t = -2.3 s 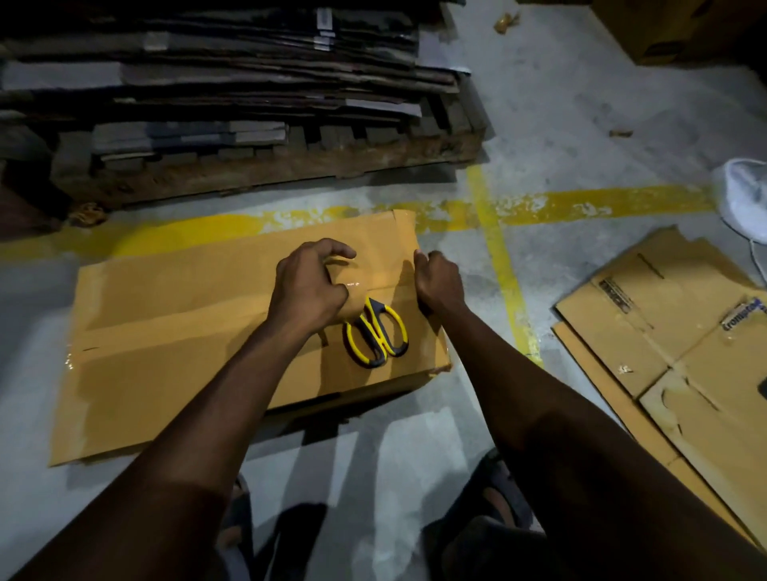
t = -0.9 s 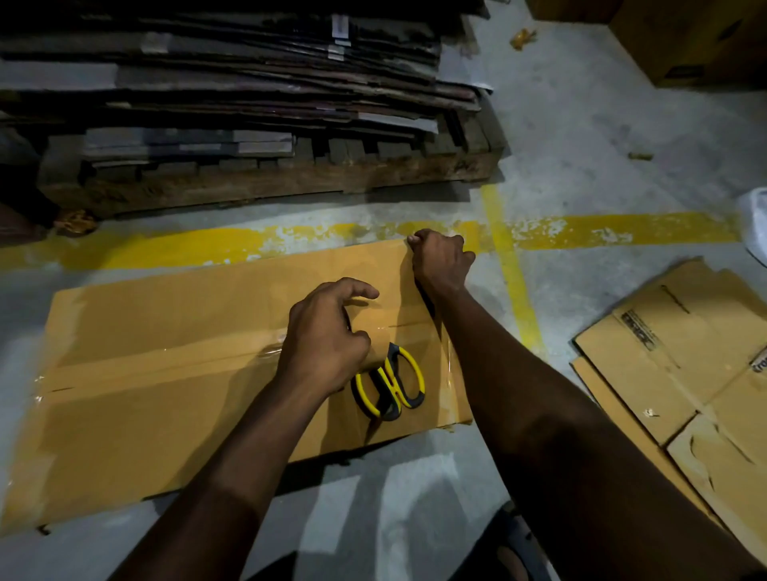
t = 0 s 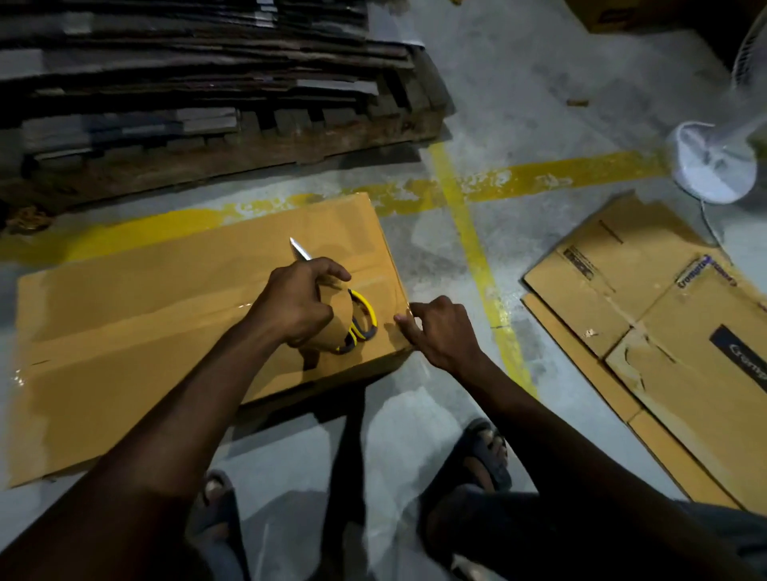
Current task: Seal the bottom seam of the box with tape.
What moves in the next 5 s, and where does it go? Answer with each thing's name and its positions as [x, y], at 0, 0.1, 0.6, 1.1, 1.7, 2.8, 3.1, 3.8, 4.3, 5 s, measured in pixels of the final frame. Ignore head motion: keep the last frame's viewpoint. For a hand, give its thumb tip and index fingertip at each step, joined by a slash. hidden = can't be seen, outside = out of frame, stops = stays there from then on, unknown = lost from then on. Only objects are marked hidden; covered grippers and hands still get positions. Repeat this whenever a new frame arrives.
brown tape roll: [328, 319] [333, 321] [338, 323] [333, 322] [311, 324] [273, 313] [332, 390] [391, 529] [383, 470] [396, 462]
yellow and black scissors: [345, 305] [345, 305] [345, 305] [345, 305] [345, 305] [326, 297] [376, 325] [468, 411] [463, 405] [462, 398]
left hand: [319, 315]/[349, 280] [321, 316]/[349, 280] [326, 315]/[353, 275] [320, 316]/[346, 275] [306, 311]/[331, 268] [284, 299]/[284, 241] [329, 369]/[347, 299] [357, 480]/[387, 393] [352, 456]/[374, 372] [370, 391]/[386, 383]
right hand: [398, 318]/[413, 325] [398, 336]/[415, 334] [424, 339]/[423, 336] [400, 322]/[420, 322] [400, 326]/[417, 312] [323, 335]/[352, 295] [370, 343]/[389, 311] [497, 446]/[473, 392] [491, 432]/[466, 385] [492, 420]/[473, 373]

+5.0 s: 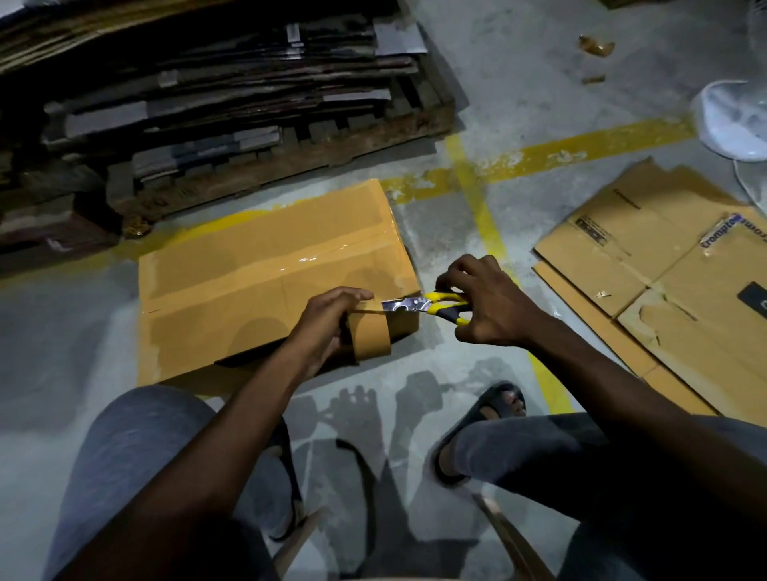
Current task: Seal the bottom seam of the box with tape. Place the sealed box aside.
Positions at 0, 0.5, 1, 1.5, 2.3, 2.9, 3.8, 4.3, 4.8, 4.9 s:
brown cardboard box: [276, 285] [276, 285] [276, 285] [276, 285] [276, 285] [276, 285] [266, 242] [314, 267] [300, 249] [291, 226]
brown tape roll: [367, 329] [483, 262] [517, 259] [527, 277] stops
yellow and black scissors: [425, 304] [529, 299] [531, 296] [528, 316] [524, 328] [521, 337] stops
left hand: [362, 305]/[373, 298] [497, 271]/[474, 242] [518, 262]/[513, 255] [505, 292]/[517, 269] [494, 276]/[502, 249] [248, 241]/[226, 206] [127, 236]/[113, 234] [181, 297]/[180, 317] [174, 253]/[173, 263] [155, 253]/[153, 251]
right hand: [454, 326]/[443, 294] [486, 267]/[502, 258] [521, 279]/[532, 268] [528, 286]/[539, 285] [509, 250]/[525, 245] [325, 222]/[336, 205] [410, 177]/[437, 182] [432, 233]/[448, 245] [420, 201]/[446, 213] [425, 188]/[442, 197]

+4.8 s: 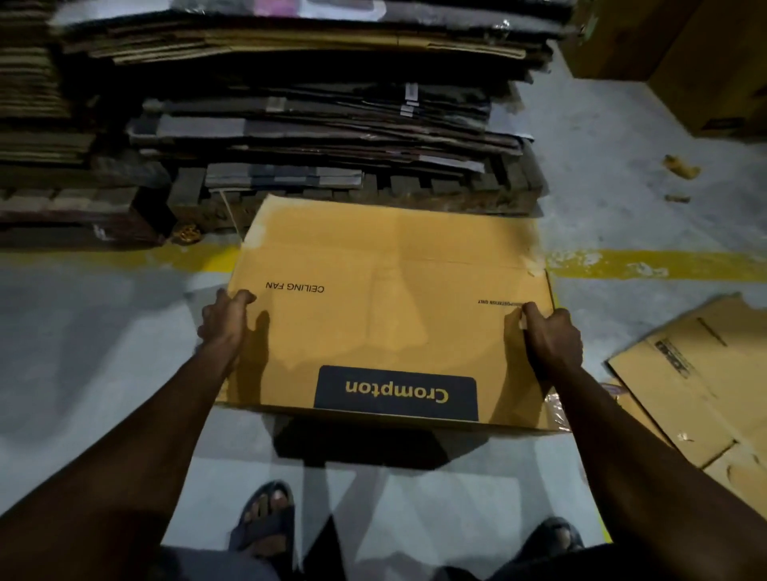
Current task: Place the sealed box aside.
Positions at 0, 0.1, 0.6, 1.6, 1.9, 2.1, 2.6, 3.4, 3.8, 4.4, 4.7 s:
brown cardboard box: [389, 323] [392, 297] [375, 349] [370, 368] [376, 361] [370, 363] [382, 379] [382, 343] [374, 350] [329, 348] [144, 317]
left hand: [246, 293]/[237, 299] [229, 290]/[222, 283] [148, 389]/[169, 399] [254, 527]/[243, 430] [255, 437]/[189, 367] [161, 393]/[92, 392] [299, 461]/[290, 437] [325, 415]/[312, 354] [324, 415]/[306, 355] [258, 405]/[279, 337] [152, 375]/[166, 319]
right hand: [532, 301]/[553, 318] [547, 291]/[558, 303] [595, 361]/[563, 372] [524, 514]/[519, 454] [529, 508]/[513, 448] [524, 495]/[513, 442] [512, 453]/[524, 414] [439, 302]/[450, 261] [420, 273]/[431, 276] [429, 331]/[441, 311] [257, 321]/[257, 295]

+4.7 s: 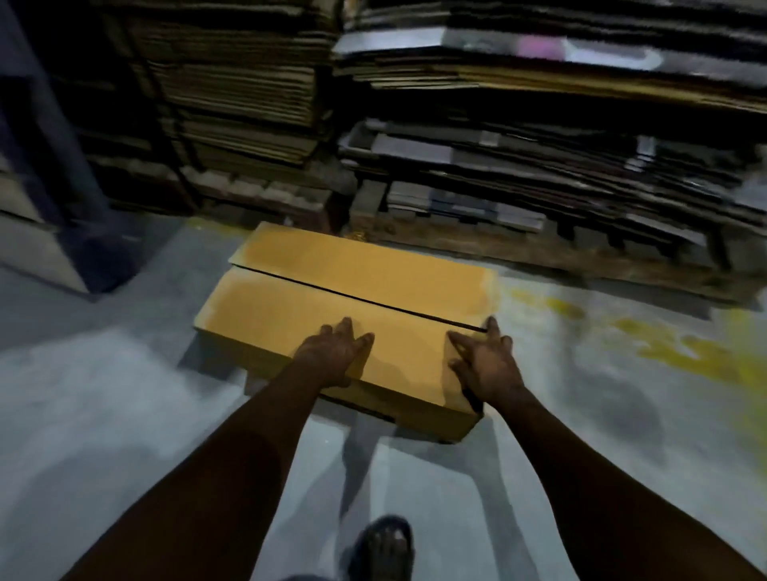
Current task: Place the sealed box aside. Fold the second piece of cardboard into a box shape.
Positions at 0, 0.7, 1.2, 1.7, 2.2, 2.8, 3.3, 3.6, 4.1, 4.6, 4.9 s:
brown cardboard box: [354, 321] [180, 279] [169, 283] [340, 320] stops
worn cardboard box with printed tape: outside outside outside outside outside outside outside outside [718, 334] [561, 368] [553, 380]
left hand: [346, 378]/[368, 327] [237, 339]/[216, 296] [306, 342]/[298, 296] outside outside outside outside outside [713, 307]/[733, 289] [494, 357]/[507, 319] [583, 378]/[580, 369]
right hand: [453, 356]/[453, 328] [280, 318]/[274, 287] [345, 324]/[342, 279] outside outside outside outside outside outside [718, 394]/[692, 370] [692, 389]/[672, 372]

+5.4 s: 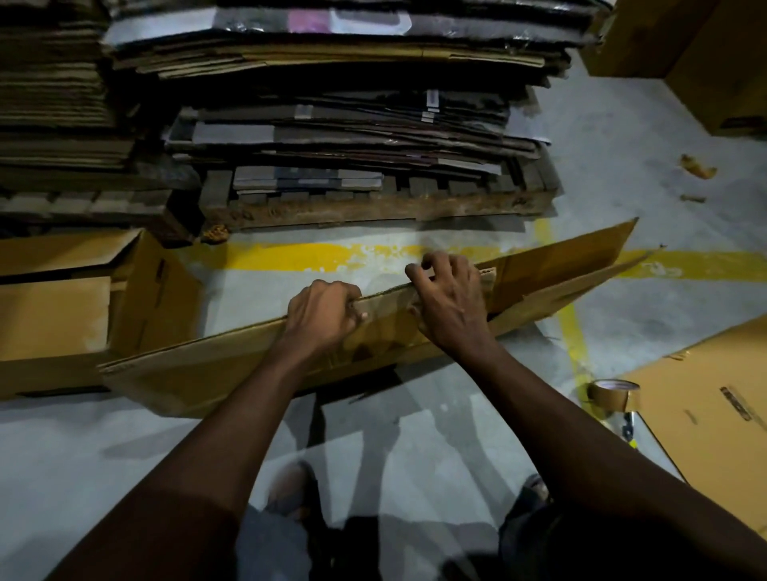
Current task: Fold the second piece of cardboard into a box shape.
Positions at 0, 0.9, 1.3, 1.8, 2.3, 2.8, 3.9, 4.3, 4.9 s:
worn cardboard box with printed tape: [378, 329] [384, 352] [382, 352] [387, 356] [404, 343] [410, 335] [410, 349] [428, 360] [423, 352]
left hand: [364, 309]/[356, 309] [387, 324]/[372, 336] [382, 302]/[361, 329] [392, 309]/[384, 331] [387, 313]/[392, 302] [308, 284]/[319, 271] [287, 353]/[267, 335] [371, 374]/[354, 364] [384, 285]/[370, 263]
right hand: [422, 309]/[418, 275] [428, 340]/[425, 295] [426, 333]/[425, 287] [427, 341]/[428, 299] [430, 342]/[429, 338] [503, 355]/[496, 355] [521, 408]/[509, 401] [521, 419]/[515, 411] [500, 384]/[494, 358]

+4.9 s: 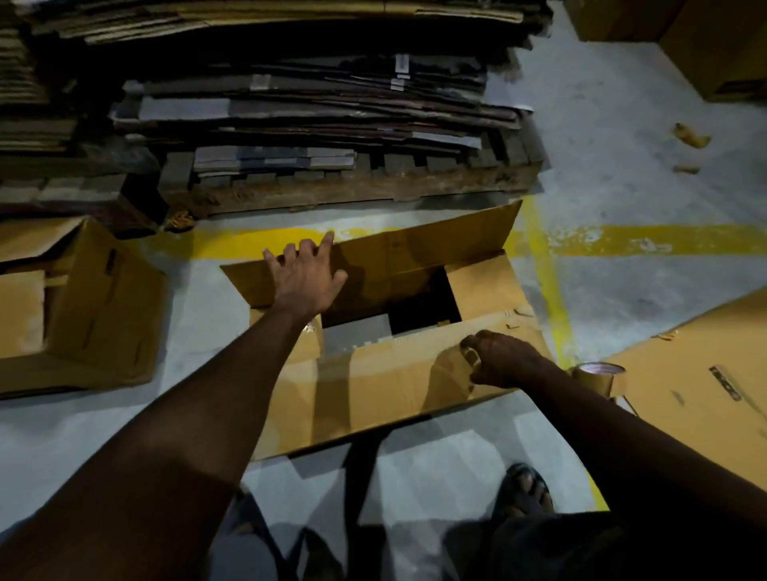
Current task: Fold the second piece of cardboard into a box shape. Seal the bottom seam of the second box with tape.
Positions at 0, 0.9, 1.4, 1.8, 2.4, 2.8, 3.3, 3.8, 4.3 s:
brown tape roll: [600, 379] [617, 378] [601, 377] [624, 327] [301, 292] [223, 326] [217, 350] [215, 369] [224, 352]
yellow and black scissors: [616, 426] [626, 429] [611, 434] [645, 395] [373, 373] [269, 401] [272, 333] [332, 293] [351, 302]
left hand: [342, 270]/[328, 246] [556, 353]/[548, 313] [568, 356]/[571, 325] [579, 340]/[592, 295] [313, 322]/[297, 280] [240, 338]/[235, 313] [252, 324]/[249, 299] [237, 319]/[239, 322] [223, 300]/[232, 299]
right hand: [472, 374]/[467, 346] [617, 370]/[631, 368] [603, 399]/[617, 390] [621, 357]/[637, 337] [336, 335]/[337, 295] [275, 383]/[273, 396] [293, 340]/[301, 344] [323, 294]/[336, 294] [347, 325]/[335, 299]

